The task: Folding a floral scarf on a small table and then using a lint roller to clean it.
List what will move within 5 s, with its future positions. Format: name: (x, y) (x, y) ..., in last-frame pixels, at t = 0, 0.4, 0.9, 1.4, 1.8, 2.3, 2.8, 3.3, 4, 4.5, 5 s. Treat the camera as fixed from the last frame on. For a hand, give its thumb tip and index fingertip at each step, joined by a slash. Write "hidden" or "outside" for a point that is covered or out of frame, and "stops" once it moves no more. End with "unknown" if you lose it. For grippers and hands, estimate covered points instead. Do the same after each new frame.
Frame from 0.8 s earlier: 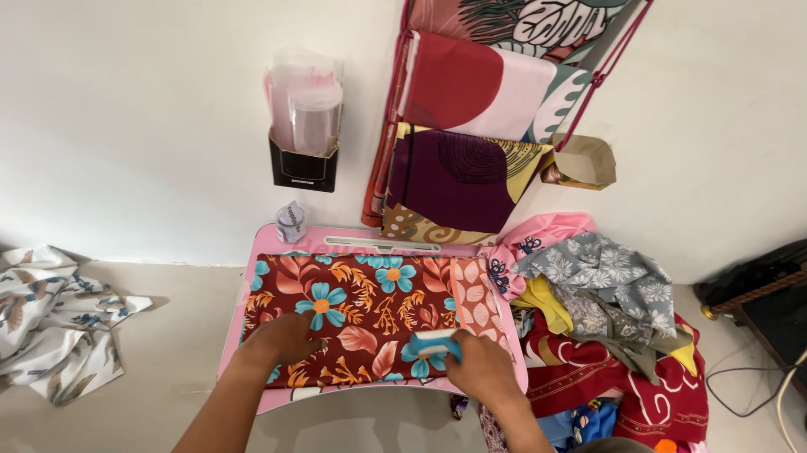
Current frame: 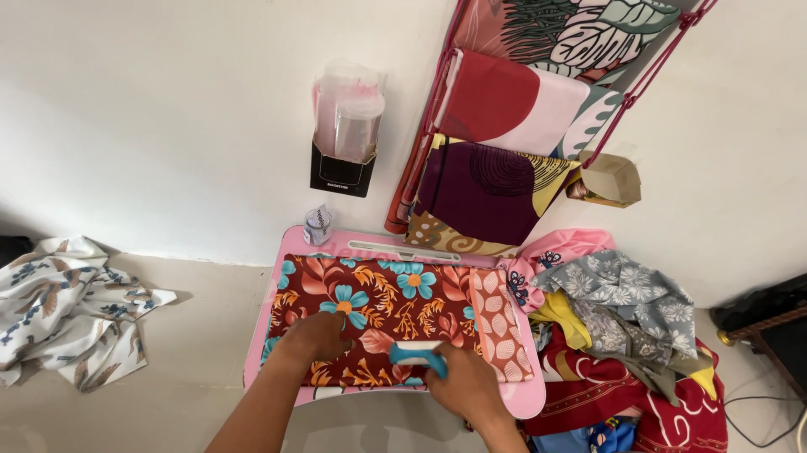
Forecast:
blue and white lint roller: (425, 357) (410, 275) (381, 355) (371, 321) (341, 296) (316, 368) (308, 289) (339, 341) (518, 339) (615, 223) (624, 196)
left hand: (352, 343)/(338, 320) (342, 338)/(327, 317) (332, 340)/(323, 330) (305, 321)/(296, 315) (300, 309)/(288, 300) (275, 276)/(255, 280) (270, 278)/(253, 277) (287, 330)/(282, 297) (270, 342)/(261, 297) (280, 318)/(265, 284) (315, 321)/(291, 289)
right hand: (430, 375)/(435, 358) (408, 298)/(415, 282) (380, 377)/(385, 365) (364, 348)/(374, 328) (331, 312)/(344, 302) (302, 396)/(320, 371) (300, 313)/(312, 293) (375, 340)/(352, 334) (555, 346)/(528, 333) (636, 267)/(649, 235) (630, 223)/(643, 202)

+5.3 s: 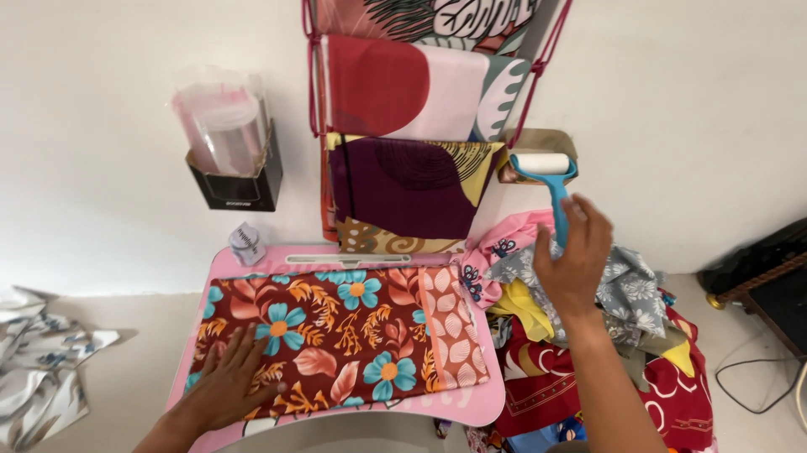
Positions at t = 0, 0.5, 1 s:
left hand: (281, 386)/(263, 339) (258, 443)/(253, 369) (220, 440)/(229, 388)
right hand: (543, 227)/(563, 198) (443, 427)/(432, 343) (454, 419)/(444, 375)

